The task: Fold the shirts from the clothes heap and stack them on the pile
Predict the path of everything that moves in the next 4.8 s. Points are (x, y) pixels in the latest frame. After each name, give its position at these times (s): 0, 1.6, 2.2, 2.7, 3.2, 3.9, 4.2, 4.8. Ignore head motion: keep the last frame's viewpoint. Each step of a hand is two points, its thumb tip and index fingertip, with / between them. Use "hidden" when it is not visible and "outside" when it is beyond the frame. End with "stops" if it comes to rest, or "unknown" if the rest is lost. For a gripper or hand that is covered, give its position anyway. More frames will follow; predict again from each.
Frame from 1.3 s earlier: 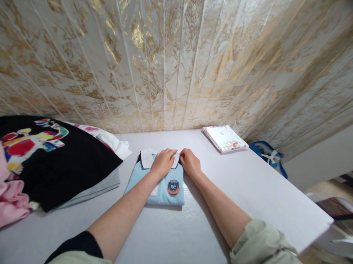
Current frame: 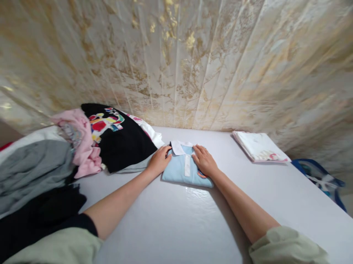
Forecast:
plain black garment: (39, 213) hidden (73, 177) (104, 163) stops

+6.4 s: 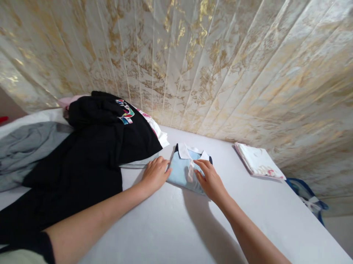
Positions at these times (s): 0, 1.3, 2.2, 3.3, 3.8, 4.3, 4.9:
left hand: (170, 168)/(169, 165) (173, 158)/(176, 162) (174, 161)/(170, 164) (172, 161)/(169, 162) (174, 161)/(172, 159) (179, 160)/(173, 160) (181, 160)/(174, 161)
right hand: (197, 170)/(193, 162) (178, 155)/(179, 157) (179, 157)/(176, 156) (178, 156)/(176, 156) (194, 163)/(191, 160) (208, 168)/(211, 174) (210, 167)/(212, 163)

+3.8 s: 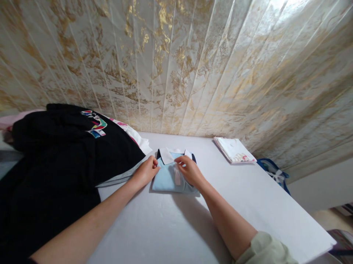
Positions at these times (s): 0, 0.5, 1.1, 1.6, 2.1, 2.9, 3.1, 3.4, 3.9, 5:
light blue polo shirt: (175, 172) (176, 173) (177, 173) (179, 180) (184, 179) (239, 140) (237, 141) (234, 143) (236, 148) (238, 147)
left hand: (159, 168)/(156, 166) (163, 166)/(157, 167) (165, 165)/(158, 168) (179, 173)/(175, 172) (181, 175)/(180, 175) (173, 173)/(171, 175) stops
right hand: (178, 166)/(175, 164) (192, 168)/(195, 172) (194, 166)/(196, 162) (188, 169)/(183, 170) (184, 175)/(187, 174) (245, 140)/(245, 140) (241, 140)/(241, 140) (237, 141)/(238, 142) (249, 149)/(248, 143) (224, 143)/(225, 142)

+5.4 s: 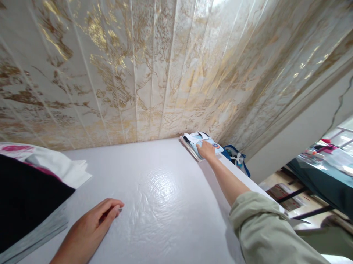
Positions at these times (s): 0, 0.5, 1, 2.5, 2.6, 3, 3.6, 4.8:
right hand: (198, 144)/(202, 142) (206, 142)/(210, 142) (208, 147)/(208, 143) (217, 149)/(217, 151) (216, 148)/(217, 149) (215, 152)/(214, 155) (213, 148)/(212, 153) (212, 162)/(208, 157)

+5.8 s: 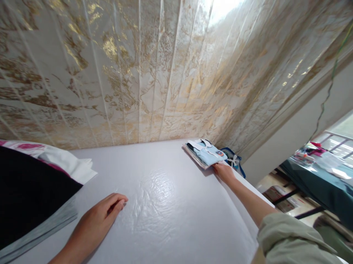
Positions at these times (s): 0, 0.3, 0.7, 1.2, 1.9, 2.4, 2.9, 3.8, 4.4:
left hand: (125, 203)/(125, 204) (125, 202)/(125, 203) (125, 203)/(126, 204) (124, 203)/(126, 205) (125, 203)/(125, 204) (125, 204)/(124, 204) (125, 203)/(125, 204) (122, 204)/(127, 207) (115, 209)/(124, 209)
right hand: (215, 168)/(211, 167) (222, 167)/(222, 170) (195, 155)/(196, 153) (197, 151)/(194, 151) (205, 147)/(210, 144) (206, 153)/(211, 148) (201, 153)/(206, 151) unknown

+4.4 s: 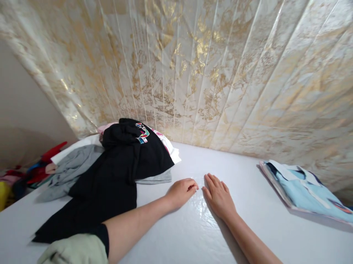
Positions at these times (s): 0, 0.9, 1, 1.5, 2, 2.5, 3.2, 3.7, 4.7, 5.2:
plain black garment: (102, 187) (109, 183) (110, 182) (113, 180) stops
black T-shirt with colorful print: (150, 150) (150, 150) (150, 150) (145, 148) (132, 134) (201, 189) (200, 187) (209, 191) (205, 178) (220, 164)
right hand: (206, 188)/(205, 176) (208, 190)/(205, 179) (208, 190)/(205, 180) (209, 190)/(205, 179) (209, 189)/(206, 179) (226, 175)/(217, 172) (227, 181)/(221, 179) (198, 201)/(202, 176) (244, 188)/(236, 185) (340, 166)/(319, 151)

